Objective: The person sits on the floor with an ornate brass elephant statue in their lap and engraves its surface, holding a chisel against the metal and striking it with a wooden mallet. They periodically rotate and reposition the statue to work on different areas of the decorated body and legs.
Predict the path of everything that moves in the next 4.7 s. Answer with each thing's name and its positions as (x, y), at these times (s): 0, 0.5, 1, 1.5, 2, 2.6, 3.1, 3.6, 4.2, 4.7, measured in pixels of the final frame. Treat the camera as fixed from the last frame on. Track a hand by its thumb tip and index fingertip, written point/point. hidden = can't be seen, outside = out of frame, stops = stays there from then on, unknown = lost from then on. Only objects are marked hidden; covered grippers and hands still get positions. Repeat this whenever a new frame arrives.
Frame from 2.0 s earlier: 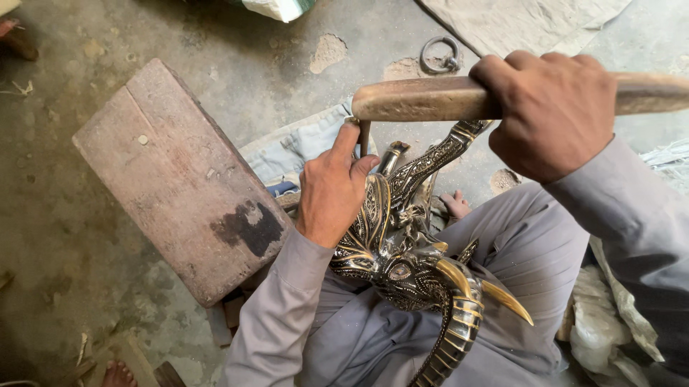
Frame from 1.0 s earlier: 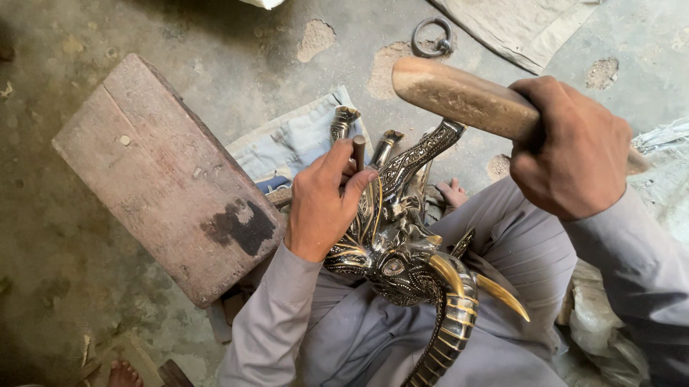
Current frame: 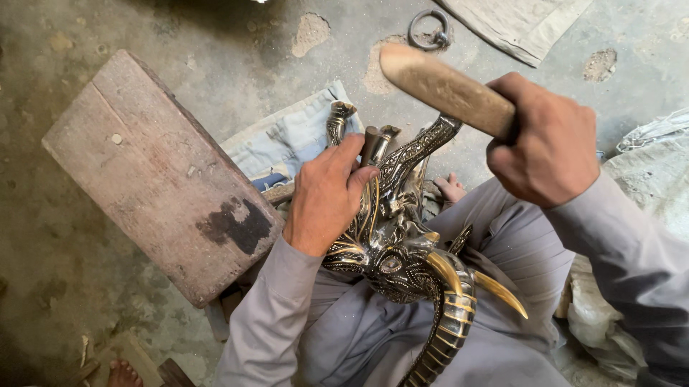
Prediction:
wooden mallet stick: (484, 110) (498, 102) (490, 110) (482, 91) (478, 108) (499, 143) (584, 183) (569, 191) (396, 130) (389, 161)
small metal chisel: (369, 149) (349, 151) (355, 156) (355, 163) (365, 157) (374, 147) (265, 195) (281, 195) (304, 197) (303, 197)
left hand: (378, 166)/(362, 143) (366, 164)/(344, 141) (367, 167)/(352, 142) (368, 177)/(352, 152) (375, 178)/(360, 155) (379, 175)/(372, 151) (285, 198)/(271, 189) (300, 202)/(275, 175) (317, 205)/(305, 180) (317, 203)/(307, 183)
right hand: (509, 135)/(489, 105) (521, 127)/(515, 82) (487, 107)/(477, 84) (489, 113)/(484, 75) (498, 135)/(485, 101) (510, 157)/(496, 120) (553, 213)/(584, 189) (539, 214)/(559, 194) (416, 157)/(400, 110) (390, 150)/(381, 126)

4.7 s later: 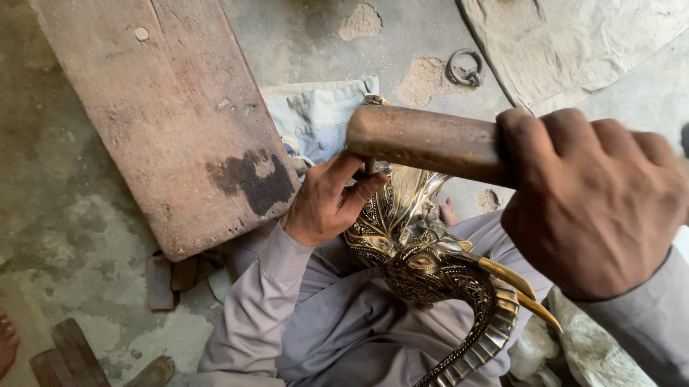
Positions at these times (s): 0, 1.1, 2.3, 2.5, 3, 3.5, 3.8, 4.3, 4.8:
wooden mallet stick: (511, 154) (543, 130) (540, 117) (538, 117) (542, 133) (525, 99) (569, 134) (591, 293) (559, 295)
small metal chisel: (369, 168) (372, 146) (395, 143) (393, 142) (395, 140) (385, 137) (372, 138) (270, 229) (310, 203)
left hand: (383, 178)/(377, 155) (386, 161)/(379, 137) (407, 159)/(395, 143) (407, 159)/(395, 142) (408, 155)/(398, 139) (400, 147)/(388, 136) (386, 150)/(380, 143) (285, 229)/(275, 218) (330, 209)/(319, 194)
right hand: (517, 144)/(519, 119) (550, 145)/(552, 97) (556, 127)/(553, 95) (551, 123)/(552, 100) (549, 130)/(550, 117) (543, 118)/(548, 97) (555, 137)/(547, 118) (561, 300)/(587, 295) (535, 307)/(562, 299)

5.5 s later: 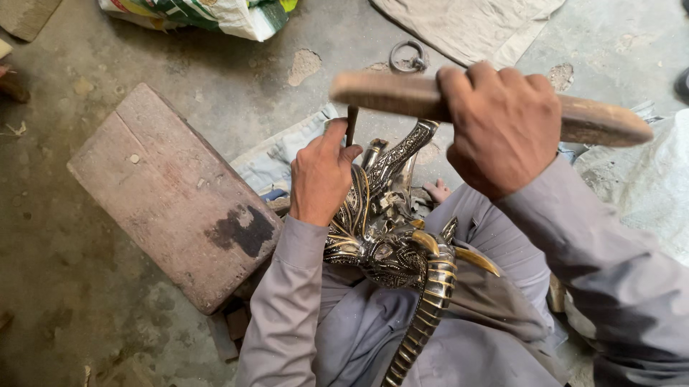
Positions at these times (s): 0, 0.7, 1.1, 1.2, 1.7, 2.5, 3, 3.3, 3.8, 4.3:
ornate brass elephant statue: (366, 218) (366, 218) (366, 218) (366, 218) (368, 216) (434, 97) (415, 128) (411, 131) (387, 153) (413, 159)
wooden mallet stick: (487, 108) (572, 254) hidden hidden hidden hidden hidden hidden hidden hidden
small metal chisel: (351, 127) (268, 236) (301, 272) (300, 277) (296, 288) (301, 277) (350, 245) (364, 231) (310, 236) (338, 237)
left hand: (357, 143)/(344, 123) (291, 239)/(279, 229) (318, 279)/(306, 267) (317, 282)/(306, 270) (314, 293)/(302, 280) (316, 284)/(304, 276) (365, 255)/(350, 237) (381, 237)/(366, 223) (330, 238)/(320, 225) (352, 238)/(341, 225)
right hand: (471, 102)/(460, 74) (551, 273)/(580, 250) (551, 271)/(558, 248) (531, 296)/(543, 271) outside/(372, 376) outside/(554, 14) (507, 77)/(534, 85) (491, 81)/(527, 116) (492, 173)/(504, 193) (554, 190)/(556, 205)

